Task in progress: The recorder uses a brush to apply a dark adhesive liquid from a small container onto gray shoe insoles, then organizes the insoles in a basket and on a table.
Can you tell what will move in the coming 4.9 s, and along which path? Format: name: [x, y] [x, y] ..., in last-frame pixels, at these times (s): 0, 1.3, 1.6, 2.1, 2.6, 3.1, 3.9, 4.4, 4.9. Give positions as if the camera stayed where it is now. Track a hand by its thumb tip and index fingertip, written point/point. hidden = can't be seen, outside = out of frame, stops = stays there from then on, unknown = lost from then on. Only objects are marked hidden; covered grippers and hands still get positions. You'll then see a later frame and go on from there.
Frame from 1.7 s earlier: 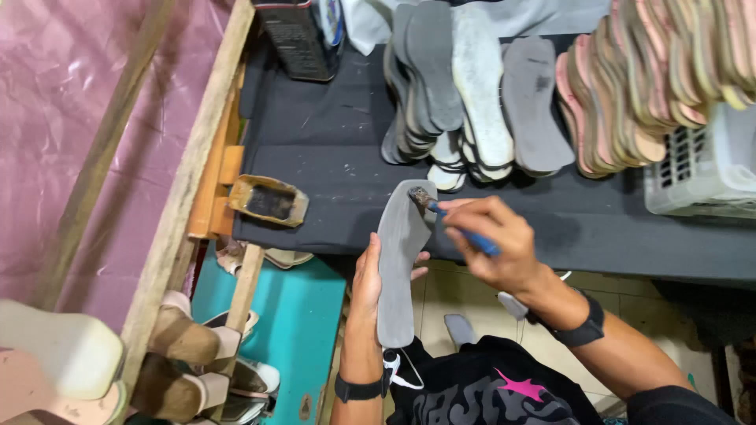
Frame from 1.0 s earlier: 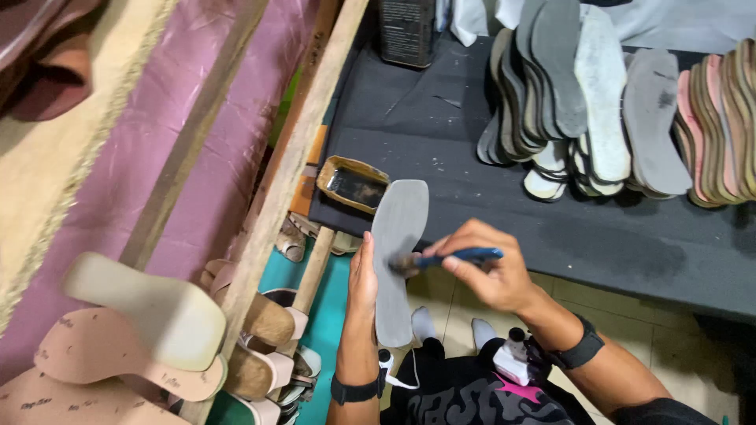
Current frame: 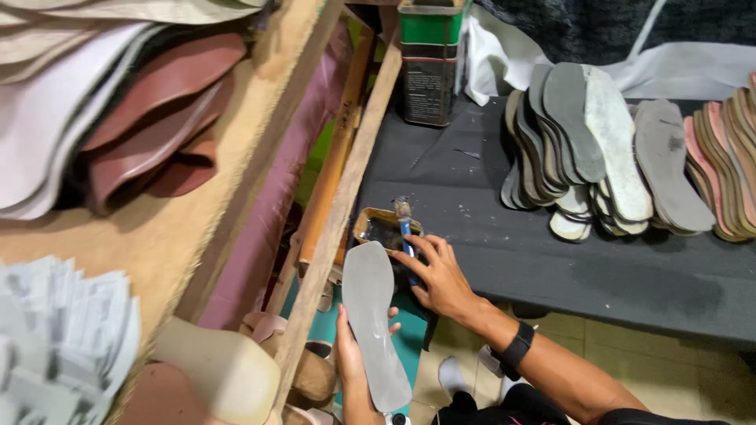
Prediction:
blue-handled glue brush: [408, 240] hidden hidden hidden hidden [393, 237] stops
plain gray insole: [373, 325] outside outside outside outside outside stops
gray insole with dark smudges: [670, 165] [670, 165] [670, 165] [670, 165] [670, 165] [670, 165] [670, 165] [670, 165] [648, 166]
left hand: [339, 307]/[368, 293] outside outside outside outside outside [604, 320]/[613, 310] [468, 286]/[484, 282] [460, 285]/[476, 283]
right hand: [419, 288]/[395, 253] outside outside outside outside outside [744, 277]/[733, 267] [619, 212]/[649, 200] [642, 224]/[681, 212]

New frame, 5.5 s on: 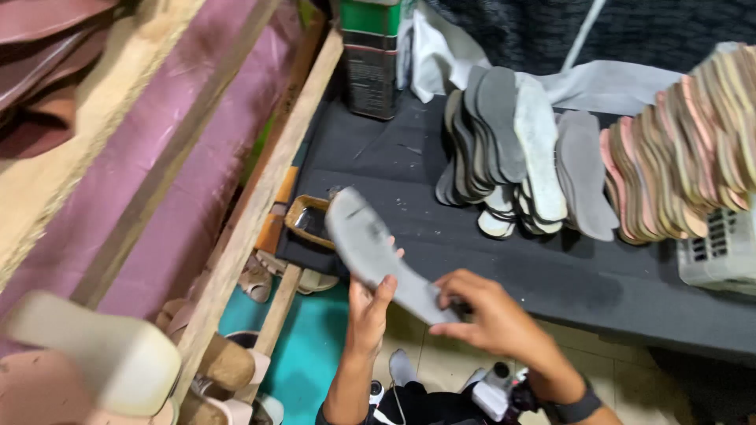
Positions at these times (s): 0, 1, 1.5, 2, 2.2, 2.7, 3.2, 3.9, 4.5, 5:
blue-handled glue brush: hidden [348, 229] [355, 243] [376, 224] [372, 230] [409, 229] [482, 250] [645, 294] [710, 337] [698, 351]
gray insole with dark smudges: [384, 262] [312, 337] [312, 324] [313, 324] [316, 327] [342, 325] [429, 306] [554, 339] [614, 375] [599, 368]
left hand: [389, 277]/[376, 243] [306, 318]/[323, 301] [303, 302]/[324, 287] [294, 301]/[321, 280] [276, 307]/[326, 283] [298, 299]/[349, 274] [398, 278]/[436, 272] [490, 301]/[554, 298] [544, 330]/[614, 333] [527, 323]/[589, 318]
right hand: [434, 334]/[447, 307] [362, 256]/[338, 238] [349, 250]/[348, 245] [376, 226]/[373, 220] [370, 233]/[372, 227] [414, 233]/[417, 225] [482, 250]/[487, 246] [654, 301]/[668, 296] [723, 348]/[737, 342] [711, 365]/[723, 359]

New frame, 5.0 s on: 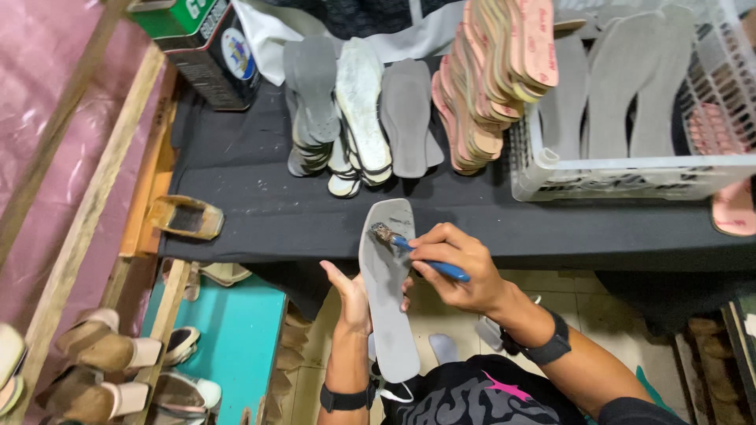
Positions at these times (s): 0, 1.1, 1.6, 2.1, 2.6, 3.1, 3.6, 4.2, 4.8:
blue-handled glue brush: [419, 253] [374, 306] [386, 258] [372, 286] [349, 308] [344, 321] [335, 339] [336, 378] [340, 336]
gray insole with dark smudges: [389, 290] [355, 296] [355, 307] [342, 303] [337, 307] [330, 303] [317, 288] [312, 288] [315, 294]
left hand: [317, 265]/[396, 249] [310, 263]/[356, 241] [316, 272]/[361, 252] [303, 270]/[347, 249] [296, 273]/[340, 254] [288, 271]/[338, 252] [275, 257]/[329, 239] [268, 261]/[323, 240] [271, 266]/[324, 244]
right hand: [418, 262]/[416, 254] [381, 322]/[369, 313] [386, 271]/[381, 262] [370, 298]/[365, 290] [349, 327]/[341, 318] [347, 338]/[338, 331] [347, 355]/[329, 348] [347, 398]/[332, 393] [349, 353]/[334, 345]

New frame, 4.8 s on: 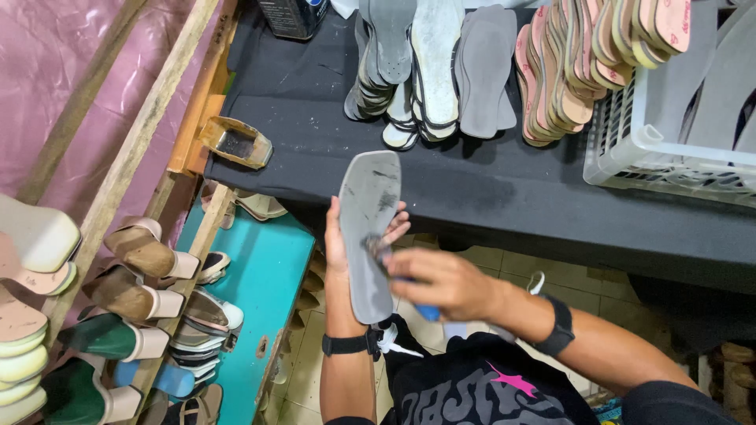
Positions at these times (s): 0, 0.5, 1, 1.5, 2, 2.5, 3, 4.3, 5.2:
blue-handled glue brush: [402, 279] [414, 248] [415, 254] [418, 267] [420, 266] [410, 283] [391, 175] [314, 181] [343, 145]
gray insole with dark smudges: [369, 236] [374, 231] [376, 229] [373, 222] [366, 214] [369, 208] [348, 204] [317, 178] [317, 189]
left hand: [331, 198]/[386, 188] [338, 192]/[394, 186] [339, 192]/[396, 190] [338, 185]/[390, 182] [331, 178]/[384, 171] [337, 169]/[391, 167] [319, 164]/[365, 170] [284, 138]/[327, 144] [299, 143]/[341, 164]
right hand: [406, 297]/[395, 285] [410, 258]/[408, 249] [413, 264]/[408, 256] [414, 278]/[412, 273] [419, 277]/[418, 272] [407, 295]/[405, 290] [386, 182]/[385, 172] [319, 194]/[306, 183] [346, 160]/[329, 145]

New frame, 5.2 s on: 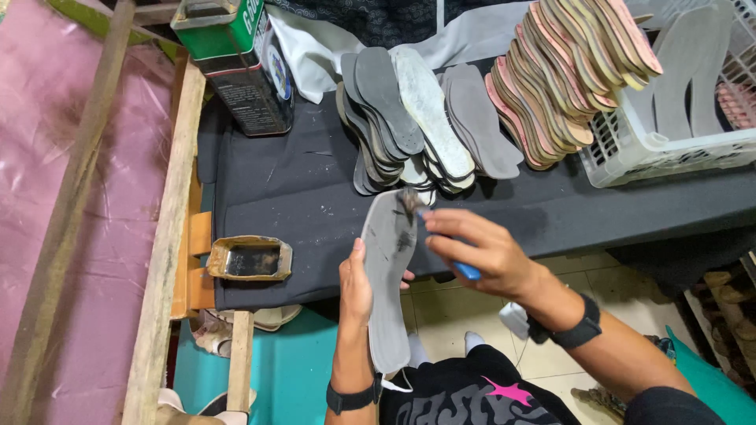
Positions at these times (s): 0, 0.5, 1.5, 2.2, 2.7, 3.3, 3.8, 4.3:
blue-handled glue brush: [441, 235] [452, 225] [428, 254] [431, 300] [472, 275] [492, 279] [404, 290] [346, 329]
gray insole with dark smudges: [386, 280] [386, 277] [386, 280] [386, 277] [418, 288] [427, 313] [370, 323] [299, 351]
left hand: [355, 239]/[395, 244] [354, 234]/[395, 239] [357, 239]/[395, 245] [350, 239]/[390, 240] [381, 250]/[415, 246] [383, 287]/[413, 272] [324, 299]/[362, 280] [250, 336]/[286, 308]
right hand: [444, 248]/[432, 239] [452, 237]/[447, 228] [428, 261]/[420, 252] [434, 313]/[430, 308] [490, 294]/[476, 288] [499, 291]/[498, 287] [402, 306]/[399, 301] [345, 336]/[339, 337]

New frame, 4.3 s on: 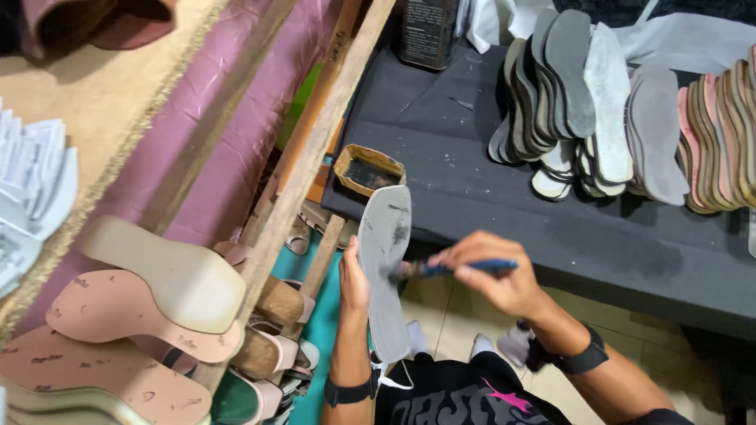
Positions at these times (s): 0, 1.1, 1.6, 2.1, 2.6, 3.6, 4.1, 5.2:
blue-handled glue brush: [452, 268] [389, 184] stops
gray insole with dark smudges: [384, 273] [403, 273] [627, 313] outside outside outside outside outside
left hand: [350, 239]/[384, 231] [368, 233]/[412, 229] [665, 256]/[690, 284] outside outside [699, 221]/[701, 238] [728, 229]/[732, 243] [477, 250]/[494, 250]
right hand: [459, 271]/[454, 270] [470, 230]/[457, 198] [749, 312]/outside outside outside outside outside [654, 181]/[674, 169]

